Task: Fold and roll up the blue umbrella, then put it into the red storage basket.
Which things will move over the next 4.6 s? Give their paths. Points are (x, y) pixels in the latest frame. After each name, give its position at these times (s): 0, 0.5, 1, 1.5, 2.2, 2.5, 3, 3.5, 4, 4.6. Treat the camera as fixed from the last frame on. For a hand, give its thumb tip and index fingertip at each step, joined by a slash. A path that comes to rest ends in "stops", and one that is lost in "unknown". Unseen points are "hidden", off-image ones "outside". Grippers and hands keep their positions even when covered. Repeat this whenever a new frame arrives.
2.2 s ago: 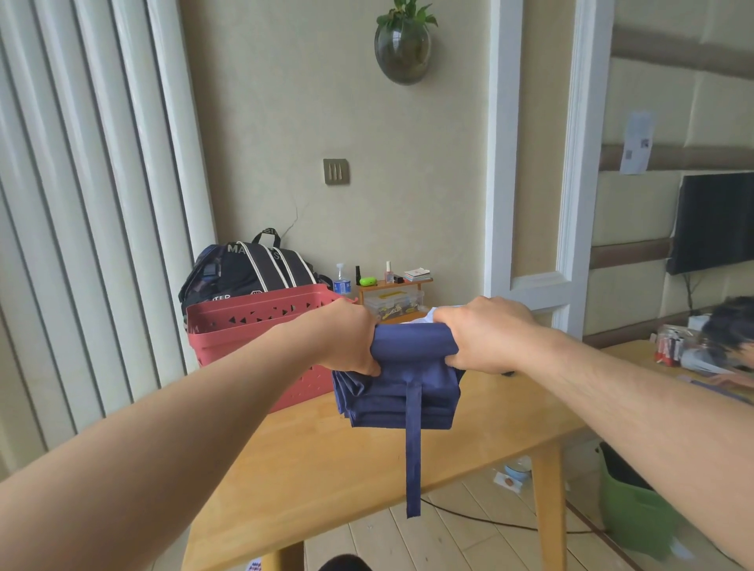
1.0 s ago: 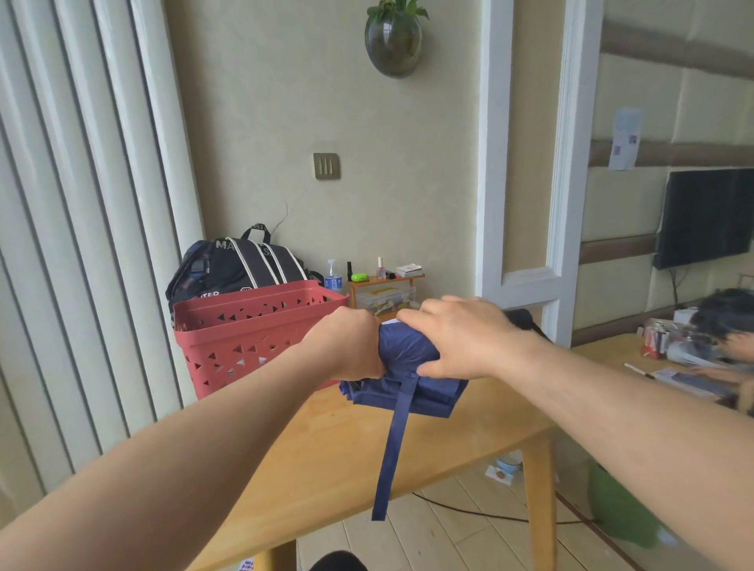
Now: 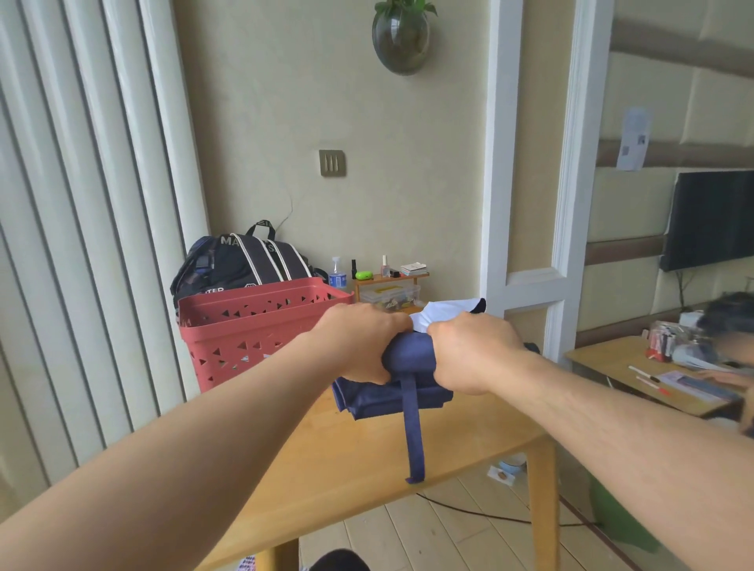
blue folding umbrella: (424, 357) (433, 362) (426, 346) (425, 362) (432, 348) (428, 325) (427, 330) (432, 345) (441, 334) (443, 322)
left hand: (390, 371)/(402, 333) (370, 353)/(379, 348) (374, 374)/(370, 361) (371, 376)/(370, 353) (376, 340)/(380, 333) (379, 342)/(376, 330) (382, 336)/(381, 316) (367, 338)/(375, 329) (387, 354)/(391, 346) (392, 342)/(353, 292)
right hand: (454, 358)/(444, 350) (471, 387)/(466, 370) (437, 350)/(432, 321) (444, 372)/(445, 353) (438, 371)/(435, 347) (448, 346)/(449, 315) (442, 338)/(437, 311) (445, 364)/(446, 338) (464, 340)/(472, 326) (461, 341)/(470, 324)

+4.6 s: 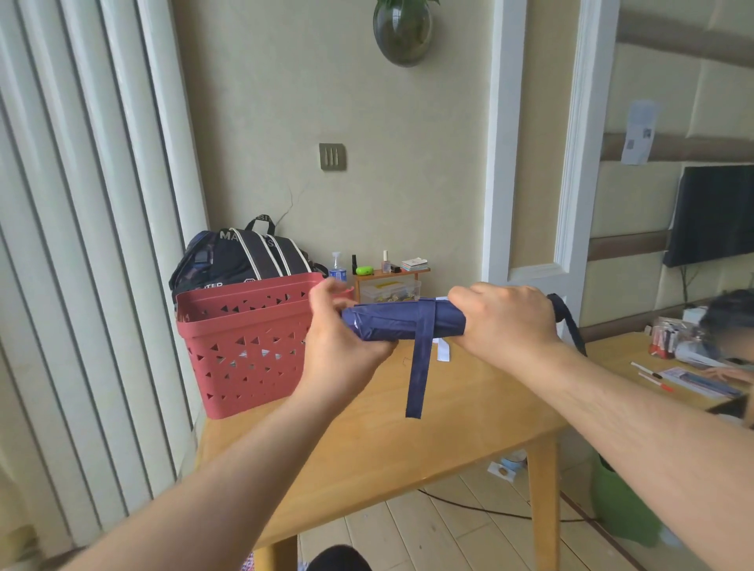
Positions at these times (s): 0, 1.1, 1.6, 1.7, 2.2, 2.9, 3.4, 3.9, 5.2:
blue folding umbrella: (443, 318) (436, 317) (428, 333) (418, 330) (435, 341) (438, 339) (436, 342) (425, 350) (377, 345)
left hand: (391, 338)/(351, 287) (399, 334)/(399, 338) (404, 315)/(387, 330) (410, 316)/(390, 327) (400, 334)/(397, 327) (420, 308)/(422, 308) (412, 317)/(407, 310) (410, 332)/(403, 313) (384, 282)/(371, 287)
right hand: (461, 337)/(471, 320) (432, 344)/(448, 315) (426, 354)/(423, 375) (412, 359)/(408, 363) (421, 360)/(416, 325) (413, 354)/(417, 331) (410, 355)/(414, 333) (402, 373)/(404, 343) (395, 363)/(380, 385)

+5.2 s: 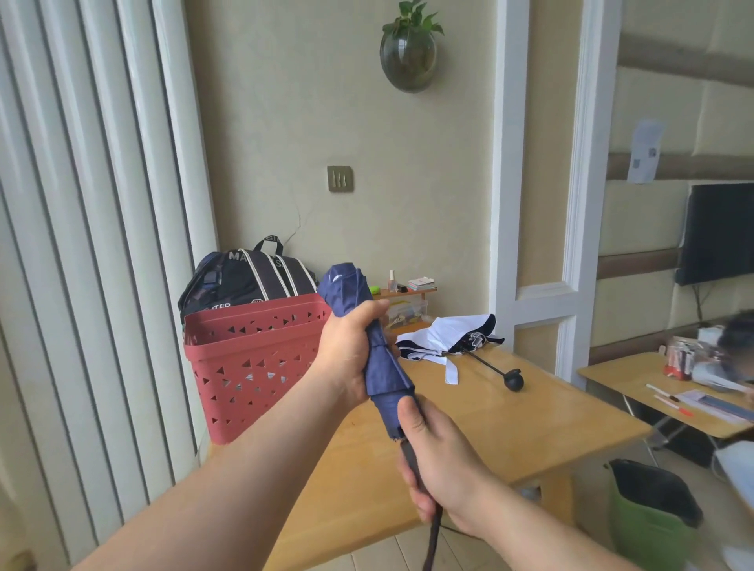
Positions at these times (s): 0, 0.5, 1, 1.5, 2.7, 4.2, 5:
blue folding umbrella: (384, 372) (446, 364) (449, 358) (447, 346) (435, 346) (437, 355) (426, 348)
left hand: (391, 308)/(377, 312) (427, 348)/(419, 380) (431, 361)/(427, 370) (437, 346)/(427, 368) (408, 334)/(416, 349) (419, 345)/(418, 362) (414, 338)/(410, 340)
right hand: (402, 393)/(386, 414) (456, 383)/(441, 392) (454, 379)/(440, 390) (441, 387)/(452, 370) (448, 367)/(434, 367) (440, 369)/(435, 366) (454, 364)/(438, 350)

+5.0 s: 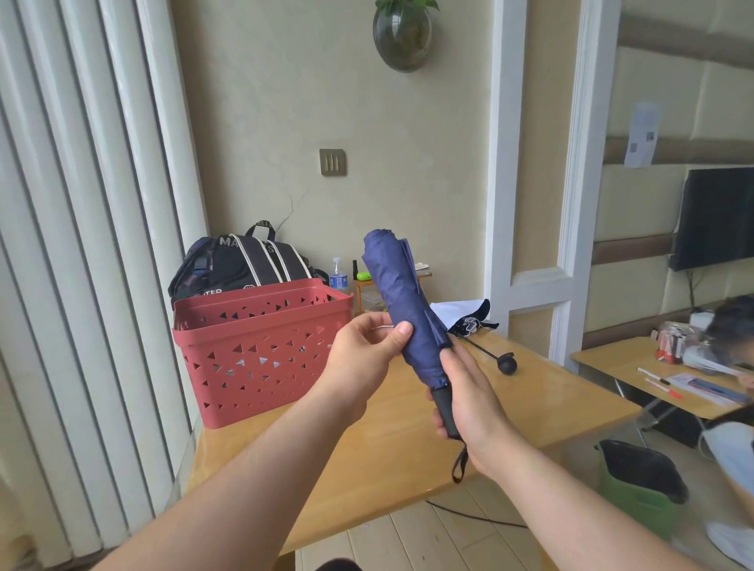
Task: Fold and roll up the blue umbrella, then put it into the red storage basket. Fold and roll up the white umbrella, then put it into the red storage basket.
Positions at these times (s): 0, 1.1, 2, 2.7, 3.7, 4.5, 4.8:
blue folding umbrella: (418, 330) (426, 344) (383, 334) (281, 257) (270, 334) stops
white folding umbrella with black lining: (459, 318) (459, 318) (459, 318) (459, 318) (459, 318) (431, 297) (437, 301)
left hand: (406, 320)/(402, 322) (419, 326)/(409, 327) (346, 230)/(360, 233) (236, 262)/(235, 249) (250, 328)/(248, 326) (445, 364)/(439, 354) (445, 361)/(440, 354)
right hand: (446, 346)/(430, 332) (430, 357)/(409, 389) (403, 341)/(391, 375) (302, 263)/(304, 243) (287, 318)/(279, 320) (466, 342)/(478, 349) (485, 348)/(485, 354)

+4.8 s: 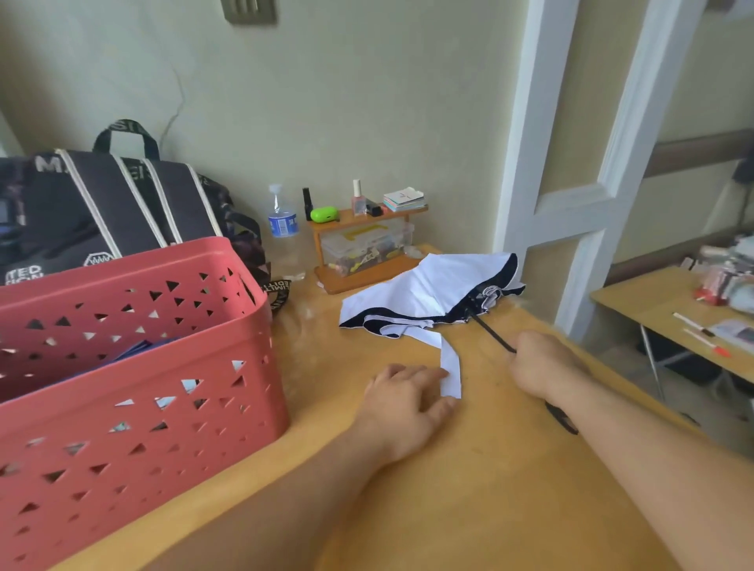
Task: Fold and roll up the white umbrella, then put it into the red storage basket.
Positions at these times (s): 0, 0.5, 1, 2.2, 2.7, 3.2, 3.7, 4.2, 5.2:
white folding umbrella with black lining: (442, 295) (513, 184) hidden (379, 499) (444, 431) (446, 408) (438, 390) (430, 430) outside
left hand: (452, 397)/(443, 370) (353, 290)/(356, 231) (306, 299)/(310, 263) (416, 124)/(420, 145) (395, 280)/(395, 266) (398, 375)/(363, 307) (389, 435)/(369, 360) (381, 470)/(351, 403) outside
right hand: (516, 353)/(515, 363) (587, 310)/(588, 325) (753, 253)/(720, 275) (585, 481)/(605, 517) (640, 451)/(599, 403) (505, 411)/(505, 415) (502, 412)/(510, 416) (474, 489)/(472, 410) outside

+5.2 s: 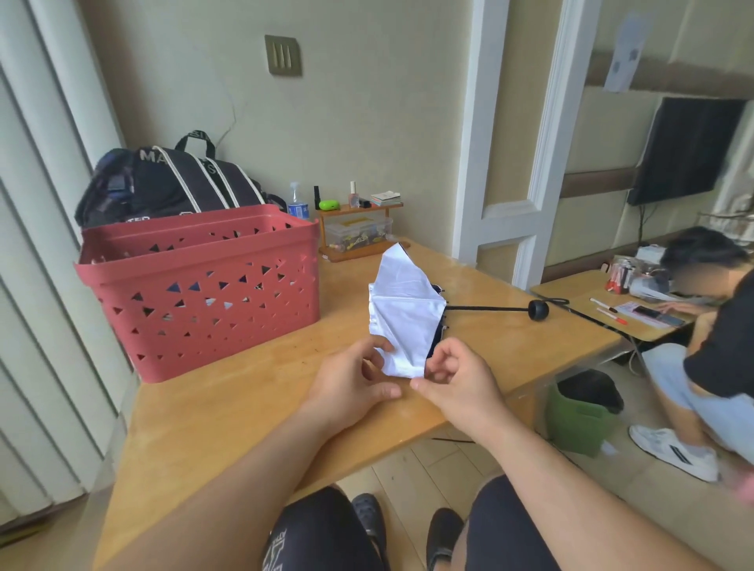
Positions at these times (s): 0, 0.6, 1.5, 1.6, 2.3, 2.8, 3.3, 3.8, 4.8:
left hand: (402, 393)/(395, 355) (391, 368)/(386, 340) (389, 381)/(401, 362) (384, 384)/(403, 370) (398, 386)/(407, 386) (421, 388)/(424, 376) (420, 380)/(415, 345) (400, 263)/(382, 245) (387, 344)/(383, 346)
right hand: (412, 384)/(431, 369) (404, 378)/(414, 351) (423, 401)/(410, 382) (426, 404)/(411, 388) (415, 421)/(408, 407) (428, 338)/(423, 327) (421, 342)/(423, 339) (419, 352)/(424, 343) (406, 332)/(405, 286)

